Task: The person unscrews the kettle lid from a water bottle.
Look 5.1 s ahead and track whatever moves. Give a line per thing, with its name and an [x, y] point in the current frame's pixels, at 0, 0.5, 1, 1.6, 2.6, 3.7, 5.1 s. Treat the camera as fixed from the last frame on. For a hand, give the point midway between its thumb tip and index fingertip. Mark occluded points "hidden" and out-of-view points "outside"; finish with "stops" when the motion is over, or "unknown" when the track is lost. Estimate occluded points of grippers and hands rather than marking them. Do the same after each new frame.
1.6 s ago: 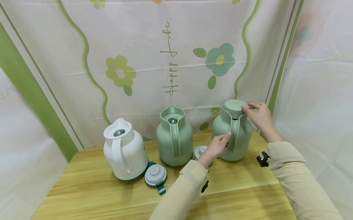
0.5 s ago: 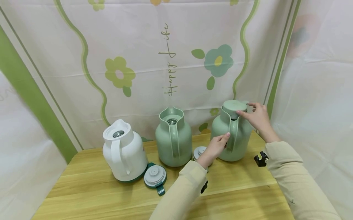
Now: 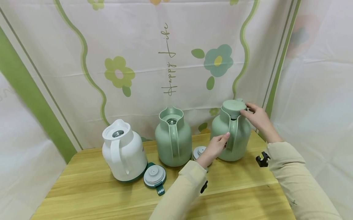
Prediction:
green kettle lid with grey stopper: [234, 108] [234, 107] [233, 106] [233, 106] [240, 100] [263, 123] [258, 151]
right hand: [245, 105] [241, 103] [236, 103] [236, 104] [246, 96] [274, 123] [268, 148]

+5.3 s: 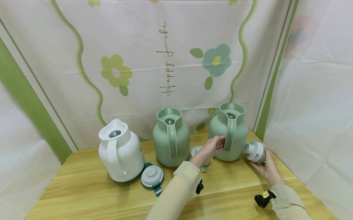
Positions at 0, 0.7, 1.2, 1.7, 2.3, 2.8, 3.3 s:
right hand: [265, 148] [264, 150] [264, 152] [265, 152] [269, 155] [265, 161] unknown

